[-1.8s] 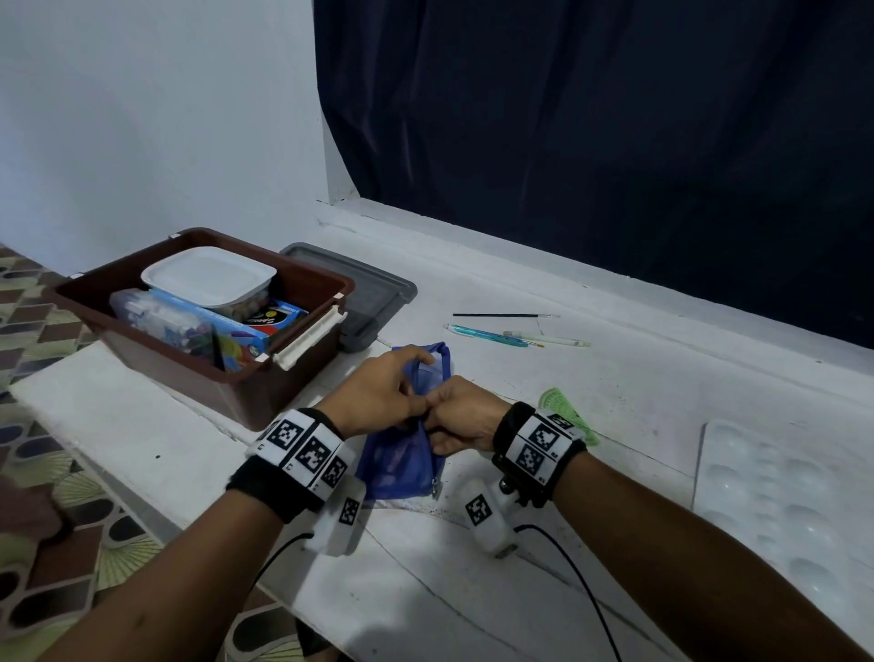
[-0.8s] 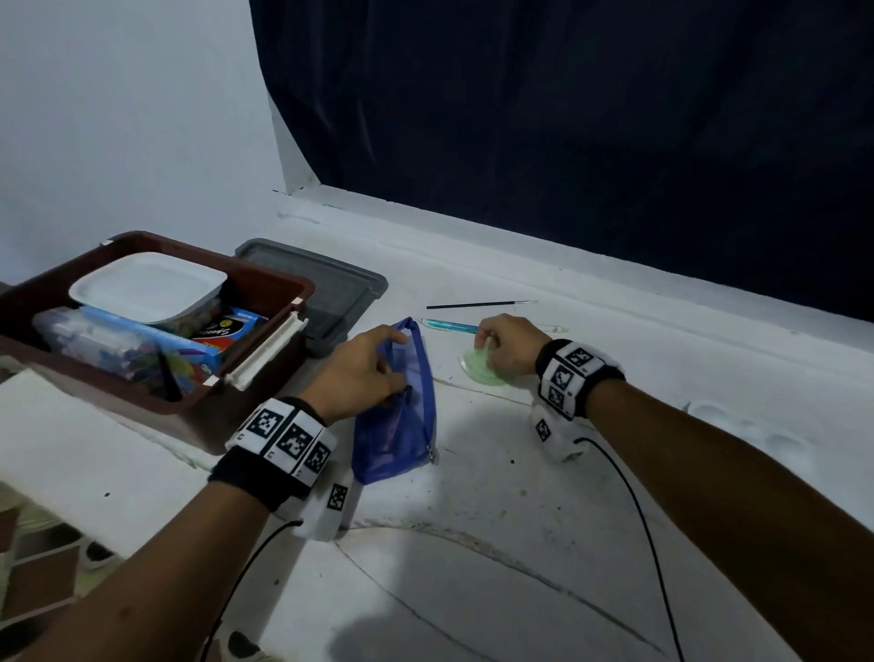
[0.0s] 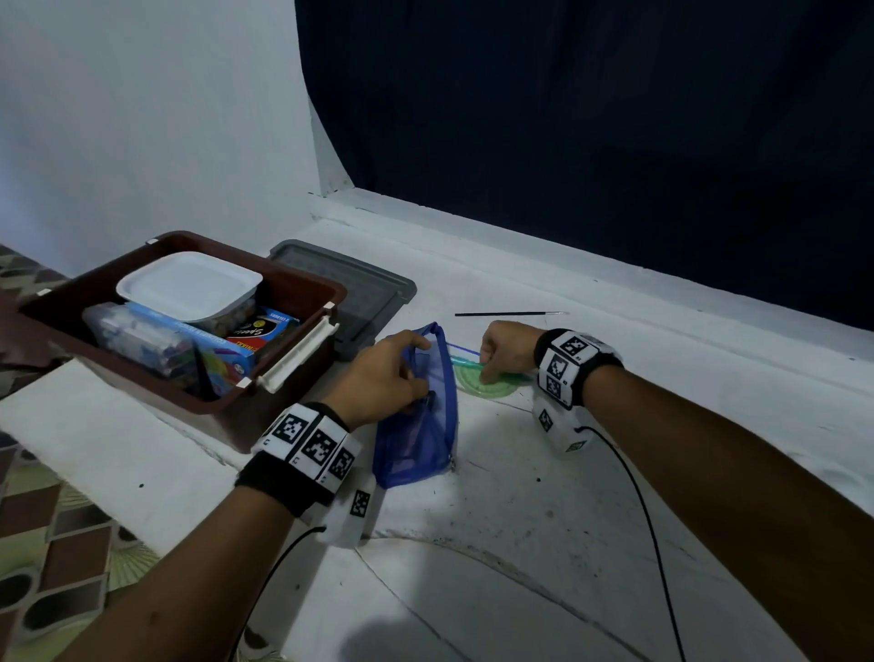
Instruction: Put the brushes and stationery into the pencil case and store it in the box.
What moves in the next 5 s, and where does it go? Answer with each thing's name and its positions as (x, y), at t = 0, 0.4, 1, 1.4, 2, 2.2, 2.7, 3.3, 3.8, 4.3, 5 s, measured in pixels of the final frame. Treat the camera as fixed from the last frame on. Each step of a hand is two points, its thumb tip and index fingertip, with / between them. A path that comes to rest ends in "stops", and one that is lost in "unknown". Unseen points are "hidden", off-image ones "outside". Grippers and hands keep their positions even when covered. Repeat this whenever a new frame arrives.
blue mesh pencil case: (419, 414) (418, 416) (419, 419) (419, 420) (423, 422) (420, 421) (420, 411) (418, 395) (419, 393) (428, 400) (444, 404)
teal pen: (468, 364) (485, 369) (479, 366) (476, 364) (461, 424) hidden hidden hidden hidden hidden hidden
blue paintbrush: (467, 349) hidden hidden hidden hidden hidden (479, 363) (494, 316) (509, 315) (545, 338) (534, 331)
thin black paintbrush: (507, 314) (507, 314) (507, 314) (507, 314) (507, 314) (507, 314) (507, 314) hidden hidden (572, 351) (546, 355)
white pen: (569, 349) (569, 349) (569, 349) (569, 349) (569, 349) (569, 349) hidden hidden hidden (543, 339) (540, 350)
left hand: (423, 384)/(430, 347) (418, 382)/(425, 351) (422, 389)/(429, 353) (424, 389)/(433, 351) (434, 391)/(440, 353) (432, 392)/(439, 352) (423, 379)/(431, 343) (423, 372)/(430, 336) (430, 373)/(435, 336) (439, 377)/(448, 342) (453, 382)/(462, 347)
right hand: (486, 376)/(493, 372) (494, 358)/(499, 360) (463, 370)/(464, 380) (492, 371)/(496, 373) (458, 404)/(457, 413) (445, 395)/(437, 407) (505, 356)/(502, 367) (520, 317)/(523, 324) (523, 326)/(529, 321) (562, 350)/(561, 349) (532, 343)/(538, 349)

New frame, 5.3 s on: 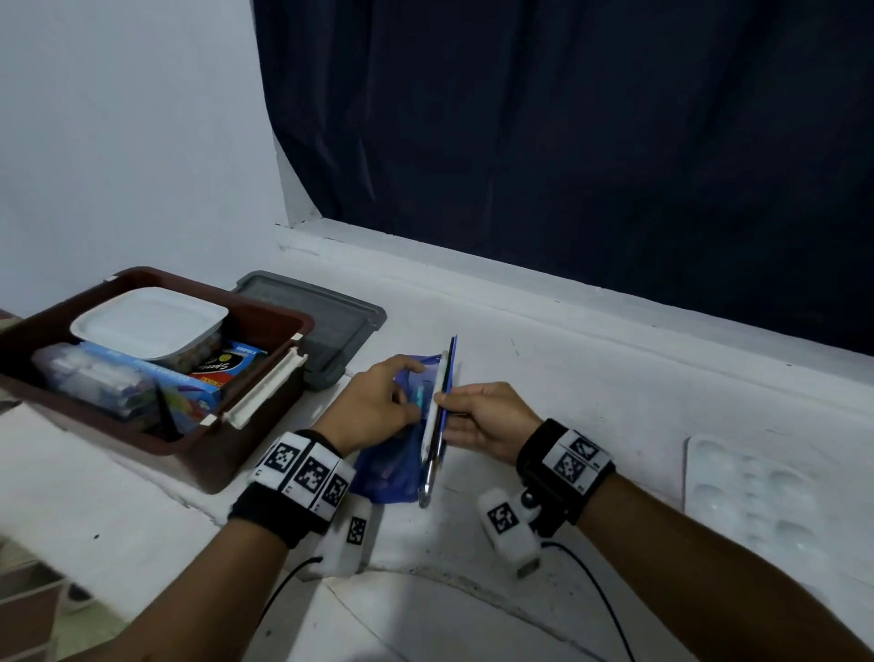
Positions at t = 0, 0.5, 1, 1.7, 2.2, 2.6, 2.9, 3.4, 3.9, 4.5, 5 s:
blue mesh pencil case: (400, 440) (400, 446) (404, 449) (408, 454) (407, 460) (407, 467) (440, 470) (511, 476) (477, 495) (505, 475) (525, 468)
blue paintbrush: (445, 403) (465, 384) hidden hidden hidden hidden hidden hidden hidden hidden hidden
thin black paintbrush: (436, 440) (447, 415) hidden hidden hidden hidden hidden hidden hidden hidden hidden
white pen: (433, 414) (450, 405) hidden hidden hidden hidden hidden hidden hidden hidden hidden
left hand: (414, 412)/(424, 376) (414, 417)/(425, 380) (423, 421)/(433, 378) (433, 425)/(438, 379) (430, 422)/(422, 393) (431, 427)/(433, 399) (458, 441)/(464, 405) (490, 427)/(502, 394) (464, 451)/(469, 426) (443, 545)/(461, 508) (475, 534)/(491, 506)
right hand: (433, 401)/(433, 402) (453, 382)/(455, 384) (418, 426)/(415, 429) (425, 403)/(421, 413) (435, 415)/(431, 417) (438, 416)/(421, 416) (484, 471)/(484, 477) (558, 492)/(584, 489) (515, 499)/(524, 511) (537, 487)/(528, 487) (477, 542)/(496, 521)

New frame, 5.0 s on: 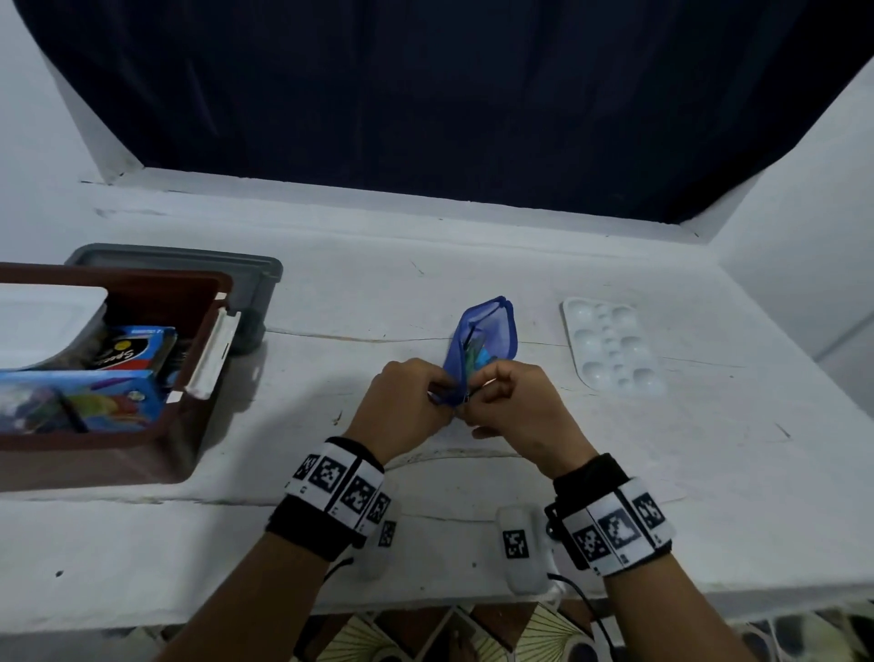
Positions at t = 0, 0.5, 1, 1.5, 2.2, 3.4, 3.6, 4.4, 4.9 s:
blue mesh pencil case: (479, 347) (481, 341) (463, 356) (466, 359) (472, 376) outside outside outside outside
left hand: (453, 411)/(458, 387) (469, 402)/(453, 389) (435, 384)/(413, 401) (440, 397)/(425, 410) (458, 420)/(452, 405) outside outside outside outside
right hand: (461, 412)/(470, 392) (475, 386)/(463, 386) (497, 324)/(485, 328) (518, 284)/(520, 279) (484, 372)/(505, 380) (17, 276)/(6, 273) (33, 284)/(11, 282) outside outside

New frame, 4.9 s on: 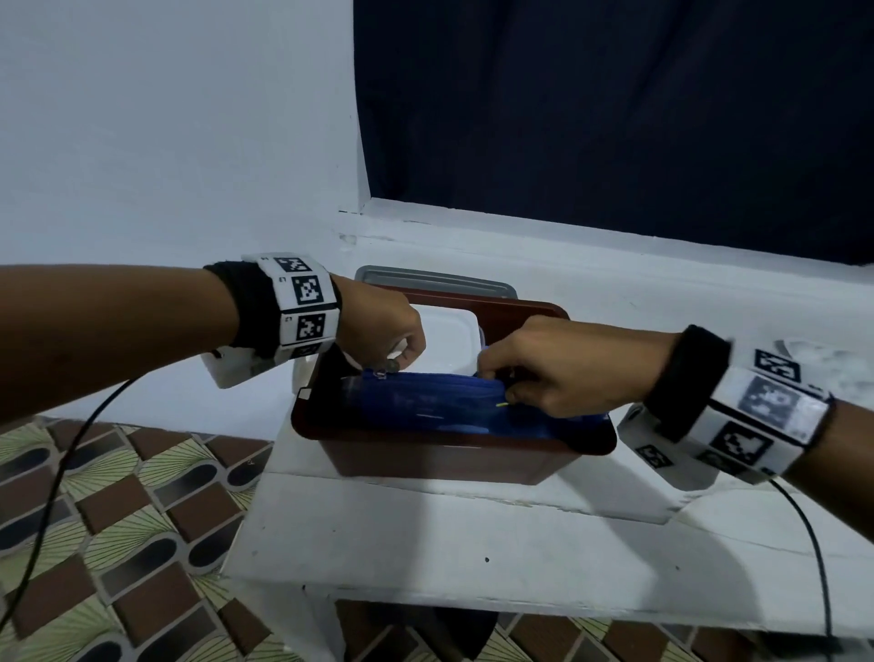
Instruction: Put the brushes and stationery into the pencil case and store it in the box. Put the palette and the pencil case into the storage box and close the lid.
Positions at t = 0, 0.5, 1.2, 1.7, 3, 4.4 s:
blue mesh pencil case: (457, 407) (426, 418) (414, 429) hidden hidden hidden
white paint palette: (826, 362) (826, 362) hidden hidden hidden (854, 390)
left hand: (381, 355)/(391, 363) (396, 390)/(396, 364) (395, 404)/(393, 366) (394, 401)/(395, 366) (502, 346)/(506, 329) (768, 433)/(761, 400)
right hand: (507, 393)/(506, 401) (474, 405)/(441, 416) (460, 394)/(444, 430) (507, 408)/(502, 399) (576, 357)/(568, 351) outside

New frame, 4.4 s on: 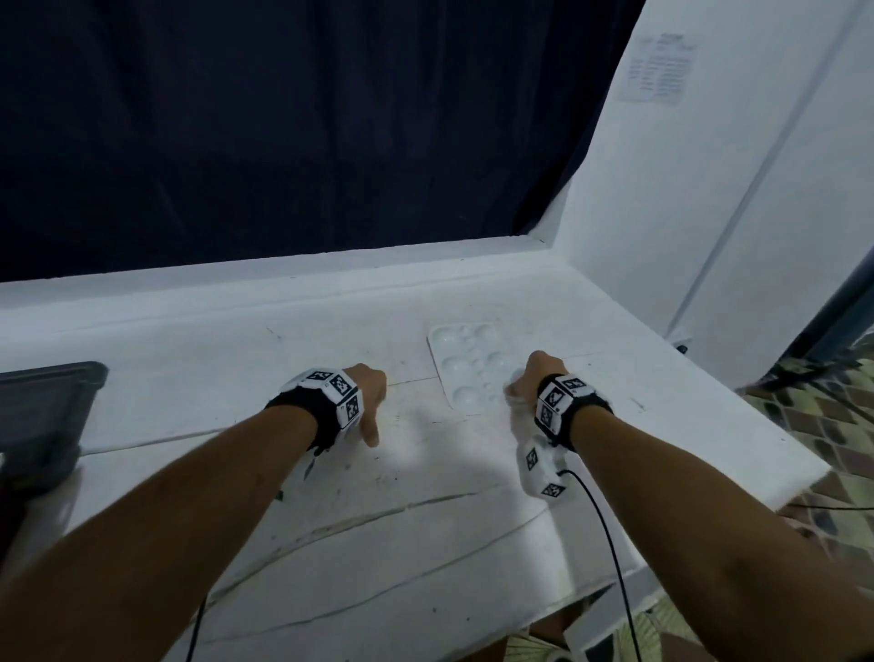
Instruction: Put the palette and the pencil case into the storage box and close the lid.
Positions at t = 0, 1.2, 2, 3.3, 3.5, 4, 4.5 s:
blue mesh pencil case: hidden hidden hidden hidden outside outside (313, 416)
white paint palette: (474, 364) (480, 381) outside outside stops
left hand: (377, 447)/(367, 413) (370, 430)/(368, 391) outside outside outside outside (223, 387)/(228, 377)
right hand: (514, 390)/(527, 388) (534, 383)/(530, 360) outside outside outside outside (384, 390)/(363, 405)

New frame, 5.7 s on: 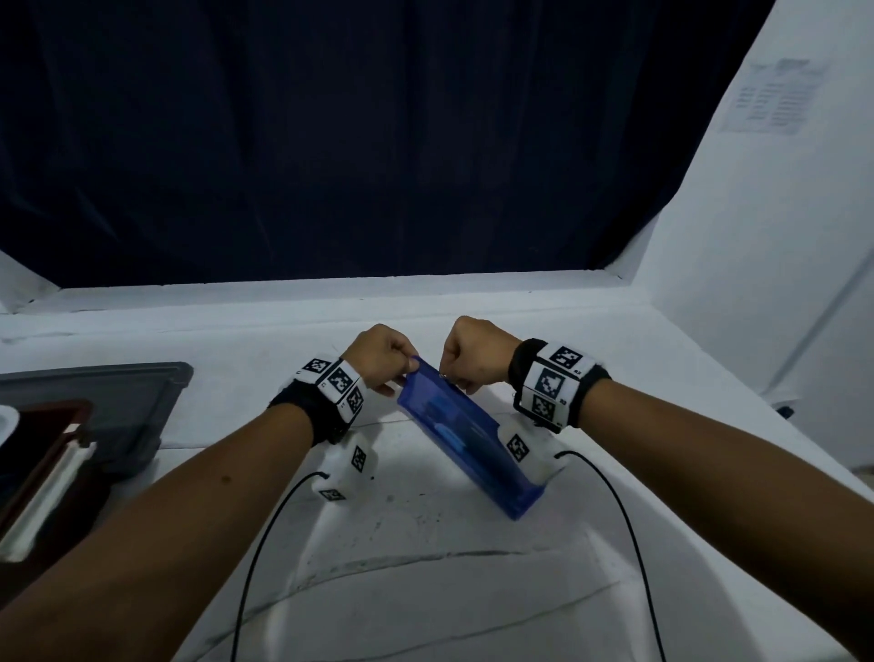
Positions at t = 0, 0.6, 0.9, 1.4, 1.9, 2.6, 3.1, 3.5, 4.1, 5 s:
blue mesh pencil case: (468, 437) (479, 427) (481, 431) (483, 431) (485, 422) (439, 439) (454, 426) (455, 440) (231, 398) outside
small black sharpener: (514, 369) (514, 369) (519, 368) (459, 383) hidden hidden hidden hidden hidden hidden
left hand: (411, 363)/(419, 368) (437, 360)/(431, 363) (435, 365)/(445, 364) (434, 377)/(454, 366) (443, 371)/(456, 358) (478, 421)/(469, 422) (420, 427)/(403, 438) (453, 454)/(441, 459) (117, 351)/(126, 358) outside
right hand: (452, 371)/(450, 382) (528, 363)/(522, 365) (514, 380)/(511, 372) (466, 384)/(461, 381) (508, 430)/(505, 420) (472, 388)/(472, 399) (524, 360)/(528, 373) (466, 413)/(483, 426) (243, 381)/(251, 393) outside

